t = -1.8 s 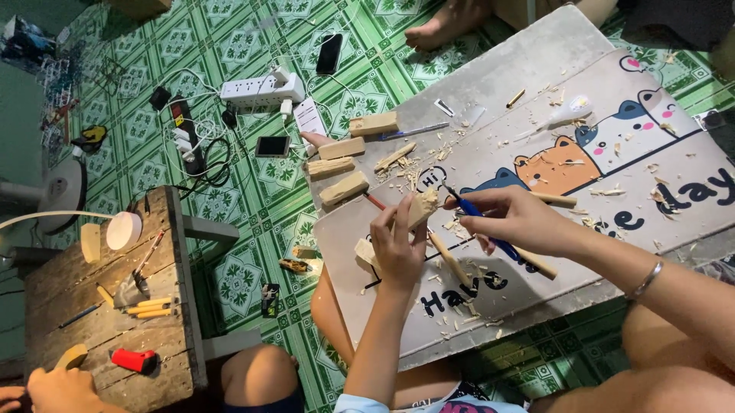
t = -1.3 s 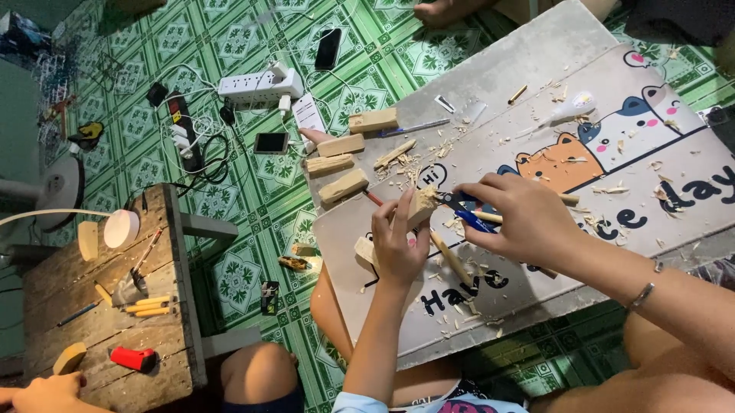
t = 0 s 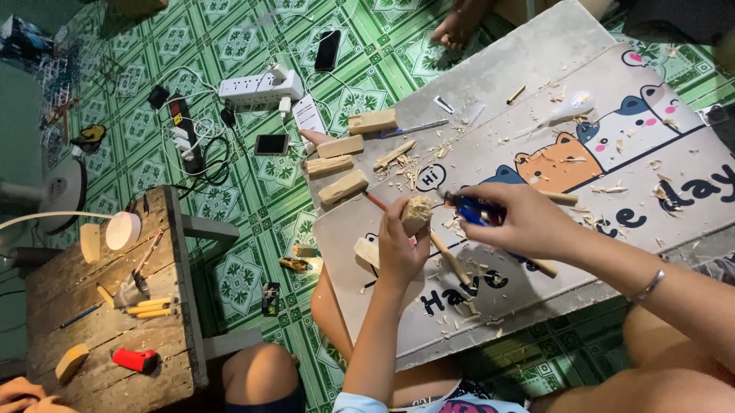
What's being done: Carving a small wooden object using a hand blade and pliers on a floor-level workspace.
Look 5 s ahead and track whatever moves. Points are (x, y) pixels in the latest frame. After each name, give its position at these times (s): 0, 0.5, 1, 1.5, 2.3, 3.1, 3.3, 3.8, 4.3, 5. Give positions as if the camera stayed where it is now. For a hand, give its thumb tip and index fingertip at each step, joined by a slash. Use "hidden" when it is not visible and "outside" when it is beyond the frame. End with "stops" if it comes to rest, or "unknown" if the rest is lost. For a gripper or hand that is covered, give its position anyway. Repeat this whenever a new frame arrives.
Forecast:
blue-handled cutting pliers: (471, 209) (468, 219) (471, 225) (466, 233) (463, 225) (463, 227) (463, 226) (464, 224) (464, 212) (491, 280)
left hand: (425, 224)/(407, 198) (431, 227)/(422, 200) (425, 224)/(423, 198) (425, 222)/(414, 199) (416, 216)/(413, 196) (409, 217)/(416, 197) (408, 218)/(416, 196) (410, 217)/(419, 198) (424, 222)/(409, 194) (426, 215)/(404, 194)
right hand: (463, 225)/(457, 194) (468, 233)/(463, 201) (467, 240)/(464, 212) (447, 238)/(434, 238) (453, 242)/(458, 210) (453, 243)/(458, 212) (452, 243)/(457, 211) (450, 244)/(460, 212) (460, 219)/(459, 199) (451, 313)/(437, 259)

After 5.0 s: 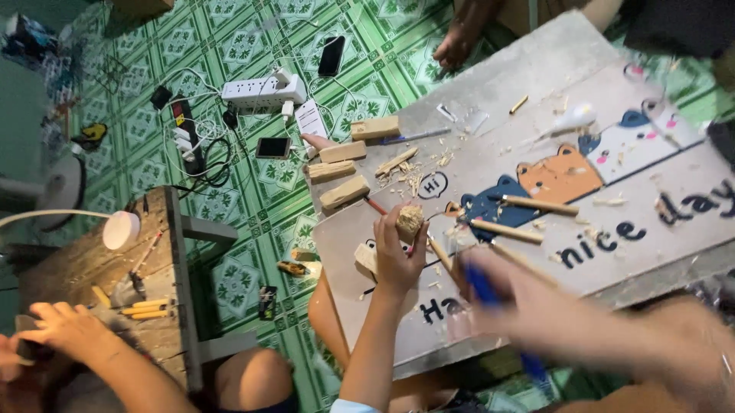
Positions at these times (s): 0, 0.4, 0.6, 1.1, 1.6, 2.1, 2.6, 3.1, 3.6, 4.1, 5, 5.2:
partly carved wooden block: (409, 224) (419, 224) (411, 223) (414, 221) (420, 224) (425, 225) (422, 224) (417, 226) stops
blue-handled cutting pliers: (491, 298) (487, 275) (485, 266) (480, 241) (517, 293) (493, 271) (477, 255) (465, 244) (459, 245) (458, 246) (457, 264) (460, 263)
left hand: (428, 229)/(406, 208) (436, 231)/(417, 206) (428, 228)/(409, 205) (436, 231)/(405, 203) (442, 231)/(415, 205) (448, 230)/(418, 204) (443, 229)/(416, 203) (435, 235)/(413, 207) (431, 241)/(419, 211) (430, 243)/(420, 212) (425, 243)/(410, 212) (430, 238)/(407, 210)
right hand: (452, 330)/(438, 274) (464, 293)/(456, 242) (482, 292)/(475, 244) (479, 264)/(473, 221) (498, 253)/(487, 297) unknown

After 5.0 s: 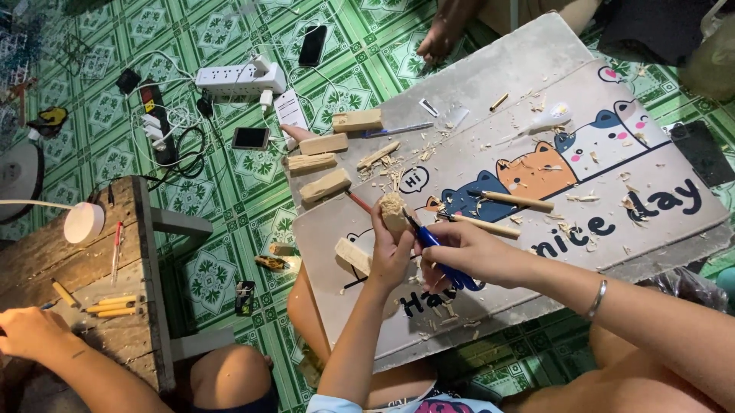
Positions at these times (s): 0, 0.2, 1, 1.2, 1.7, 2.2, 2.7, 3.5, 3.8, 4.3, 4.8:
partly carved wooden block: (394, 215) (394, 220) (396, 218) (396, 216) (400, 217) (407, 220) (404, 223) (403, 224) (404, 224) (396, 231) (397, 220)
blue-handled cutting pliers: (438, 254) (440, 253) (441, 229) (442, 229) (443, 227) (446, 219) (449, 226) (443, 231) (445, 232) (449, 228) (443, 233)
left hand: (405, 233)/(390, 202) (410, 227)/(388, 200) (416, 228)/(390, 198) (411, 229)/(387, 198) (420, 231)/(395, 197) (427, 234)/(402, 202) (422, 230)/(406, 207) (414, 231)/(412, 209) (415, 230)/(413, 207) (413, 224)/(398, 214) (414, 222)/(399, 206)
right hand: (421, 260)/(405, 253) (422, 247)/(411, 249) (440, 249)/(440, 212) (439, 250)/(441, 212) (439, 244)/(440, 215) (439, 236)/(444, 206) (444, 243)/(443, 208) (439, 252)/(438, 214) (441, 251)/(438, 221) (436, 241)/(428, 223) (443, 253)/(435, 218)

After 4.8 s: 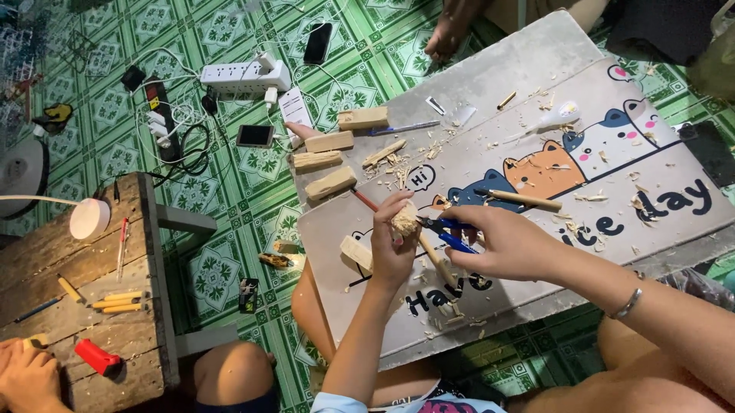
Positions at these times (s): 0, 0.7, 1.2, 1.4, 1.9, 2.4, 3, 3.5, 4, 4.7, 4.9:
partly carved wooden block: (403, 219) (401, 220) (403, 219) (404, 220) (409, 223) (404, 225) (391, 222) (395, 222) (415, 247) (412, 221) (406, 220)
blue-handled cutting pliers: (450, 233) (447, 232) (446, 231) (448, 233) (451, 232) (446, 238) (430, 261) (442, 239) (449, 231) (456, 221) (450, 224)
left hand: (420, 221)/(406, 205) (421, 219)/(404, 199) (420, 221)/(405, 200) (421, 223)/(406, 200) (425, 222)/(411, 199) (419, 223)/(404, 200) (412, 217)/(385, 203) (418, 218)/(398, 201) (420, 243)/(425, 228) (430, 226)/(407, 204) (425, 221)/(396, 204)
right hand: (450, 253)/(442, 217) (446, 252)/(439, 215) (445, 252)/(440, 215) (444, 253)/(440, 216) (446, 251)/(444, 217) (435, 256)/(436, 234) (412, 258)/(408, 269) (436, 262)/(428, 238) (456, 240)/(442, 213) (443, 239)/(446, 216) (428, 240)/(434, 219)

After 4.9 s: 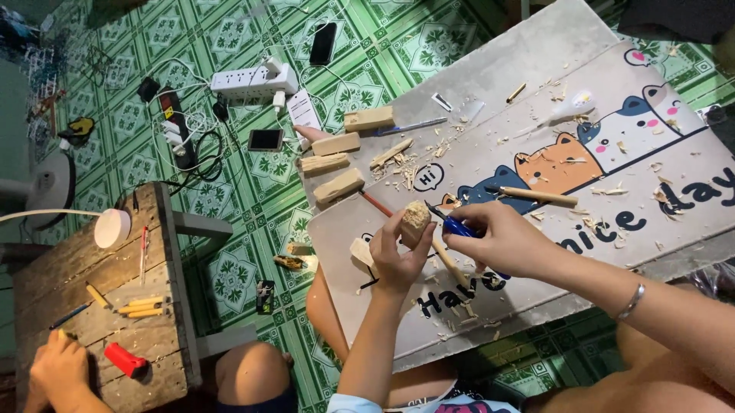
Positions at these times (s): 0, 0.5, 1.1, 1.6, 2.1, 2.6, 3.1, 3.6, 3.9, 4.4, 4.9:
partly carved wooden block: (415, 224) (414, 227) (412, 219) (413, 217) (415, 217) (416, 215) (415, 212) (412, 210) (414, 208) stops
blue-handled cutting pliers: (461, 227) (472, 208) (476, 215) (468, 225) stops
left hand: (435, 224)/(404, 208) (432, 230)/(408, 214) (425, 221)/(408, 209) (427, 222)/(413, 207) (426, 222)/(414, 207) (424, 222)/(416, 207) (419, 218)/(412, 204) stops
right hand: (438, 245)/(445, 221) (465, 220)/(466, 195) (482, 242)/(465, 199) (479, 247)/(457, 204) (476, 244)/(451, 201) (480, 229)/(457, 203) (472, 227)/(452, 203) (464, 230)/(456, 198) (463, 235)/(453, 198) (470, 232)/(461, 196) (469, 234)/(460, 201)

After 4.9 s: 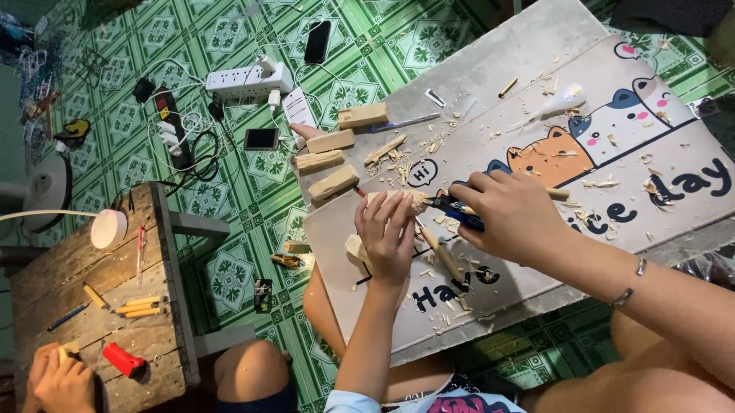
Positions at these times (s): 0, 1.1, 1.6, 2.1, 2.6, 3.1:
blue-handled cutting pliers: (461, 212) (466, 202) (465, 205) (467, 209) (464, 204) (496, 186)
left hand: (414, 210)/(411, 197) (424, 212)/(402, 192) (429, 219)/(407, 193) (433, 222)/(407, 196) (426, 217)/(404, 191) (427, 219)/(403, 193)
right hand: (462, 227)/(453, 194) (461, 220)/(459, 187) (454, 219)/(458, 192) (452, 224)/(453, 201) (450, 219)/(453, 198) (490, 199)/(494, 168)

